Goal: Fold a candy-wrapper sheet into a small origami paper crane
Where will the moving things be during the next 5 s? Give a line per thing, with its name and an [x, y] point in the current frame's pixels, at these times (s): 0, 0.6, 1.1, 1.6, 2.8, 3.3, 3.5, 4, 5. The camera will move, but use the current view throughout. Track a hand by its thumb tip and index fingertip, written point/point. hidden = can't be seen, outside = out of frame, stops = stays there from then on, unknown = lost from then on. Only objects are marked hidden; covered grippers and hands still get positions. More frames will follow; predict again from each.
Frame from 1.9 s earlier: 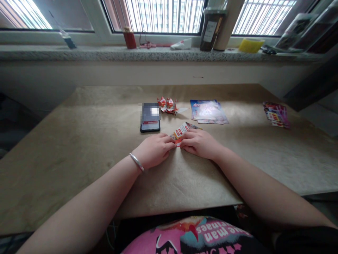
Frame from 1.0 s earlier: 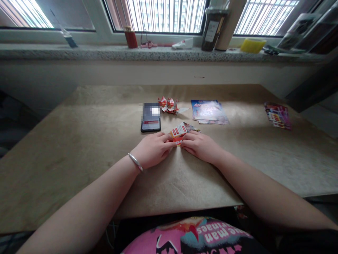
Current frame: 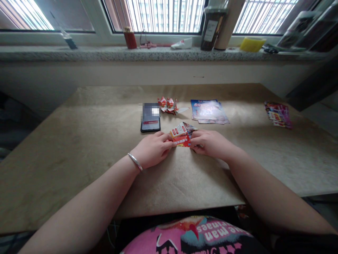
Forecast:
colorful printed paper sheet: [182, 135] [183, 135] [182, 135] [181, 137] [181, 144] [182, 145] [182, 145] [185, 145] [186, 147]
left hand: [169, 149]/[176, 146] [169, 148]/[178, 146] [167, 149]/[179, 138] [172, 150]/[178, 147] [174, 154]/[178, 149] [170, 152]/[178, 148] [170, 152]/[178, 148] [170, 151]/[178, 148] [168, 144]/[178, 130]
right hand: [195, 147]/[192, 150] [200, 147]/[198, 151] [191, 147]/[193, 143] [193, 139]/[190, 136] [184, 145]/[181, 131] [183, 144]/[181, 131] [184, 141]/[183, 137] [197, 140]/[189, 136] [193, 146]/[186, 139]

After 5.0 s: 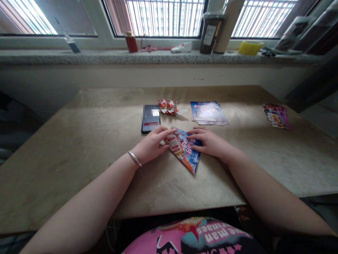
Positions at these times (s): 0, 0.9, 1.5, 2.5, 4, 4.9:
colorful printed paper sheet: [185, 147] [182, 146] [178, 142] [176, 136] stops
left hand: [168, 145]/[178, 132] [167, 148]/[167, 150] [158, 146]/[158, 148] [156, 143]/[155, 144] [161, 140]/[157, 139] [159, 141]/[161, 142]
right hand: [192, 147]/[186, 141] [192, 145]/[185, 137] [193, 147]/[189, 145] [192, 141]/[192, 144] [192, 139]/[191, 136] [195, 148]/[193, 149]

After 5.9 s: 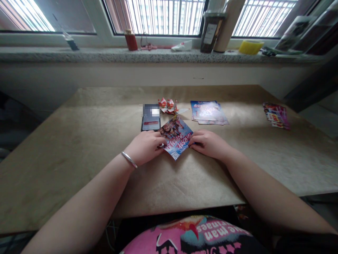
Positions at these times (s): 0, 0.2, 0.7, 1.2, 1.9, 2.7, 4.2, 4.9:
left hand: [164, 148]/[165, 147] [166, 151]/[168, 150] [169, 152]/[169, 150] [175, 149]/[172, 150] [170, 143]/[163, 147] [168, 143]/[161, 143] [165, 140]/[162, 140] [164, 145]/[164, 147]
right hand: [191, 146]/[189, 148] [190, 145]/[188, 147] [187, 145]/[185, 146] [187, 148]/[181, 146] [189, 144]/[184, 142] [186, 144]/[181, 144] stops

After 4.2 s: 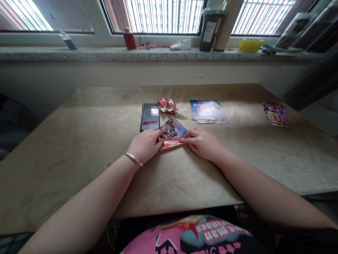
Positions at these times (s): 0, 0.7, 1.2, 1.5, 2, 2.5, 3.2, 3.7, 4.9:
left hand: [164, 140]/[161, 140] [163, 145]/[164, 147] [163, 144]/[165, 145] [163, 144]/[164, 146] [173, 146]/[173, 146] [174, 148]/[175, 144] [174, 151]/[177, 144] [174, 155]/[178, 145] [168, 154]/[179, 147]
right hand: [187, 143]/[179, 142] [187, 143]/[179, 143] [187, 143]/[179, 143] [187, 143]/[179, 143] [186, 143]/[178, 143] [187, 142]/[183, 143] [186, 143]/[182, 144] [185, 146]/[180, 148] [187, 145]/[184, 148]

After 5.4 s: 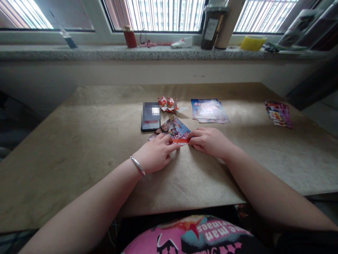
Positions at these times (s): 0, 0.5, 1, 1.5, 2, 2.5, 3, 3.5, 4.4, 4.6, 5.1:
left hand: [169, 154]/[179, 147] [169, 153]/[179, 147] [169, 154]/[179, 147] [169, 153]/[179, 147] [170, 152]/[179, 148] [169, 153]/[180, 147] [170, 153]/[180, 146] [172, 152]/[181, 146] [169, 154]/[177, 149] [169, 154]/[175, 150] [167, 154]/[173, 153]
right hand: [193, 144]/[190, 146] [198, 142]/[194, 144] [201, 141]/[199, 144] [205, 139]/[203, 144] [206, 140]/[206, 144] [193, 144]/[189, 146] [185, 147]/[180, 149] [184, 147]/[179, 148] [186, 147]/[182, 149] stops

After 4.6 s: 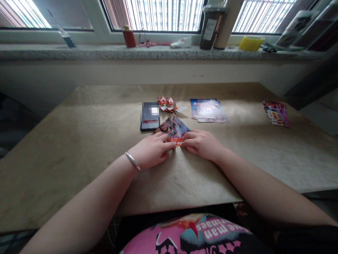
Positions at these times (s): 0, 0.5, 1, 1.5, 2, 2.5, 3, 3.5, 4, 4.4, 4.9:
colorful printed paper sheet: [174, 131] [174, 132] [174, 132] [174, 133] [173, 133] [174, 133] [175, 133] [175, 133] [175, 131] [181, 133] [188, 145]
left hand: [168, 153]/[175, 149] [167, 153]/[172, 152] [162, 150]/[171, 152] [156, 149]/[166, 155] [156, 149]/[163, 156] [157, 149]/[160, 155] [167, 149]/[167, 147] [167, 152]/[170, 143] [170, 149]/[174, 148] [174, 151]/[183, 149] [172, 148]/[179, 151]
right hand: [185, 146]/[182, 148] [187, 146]/[182, 148] [187, 146]/[183, 148] [187, 146]/[183, 148] [187, 146]/[184, 148] [196, 143]/[190, 146] [202, 139]/[198, 143] [205, 136]/[201, 137] [194, 138]/[189, 137] stops

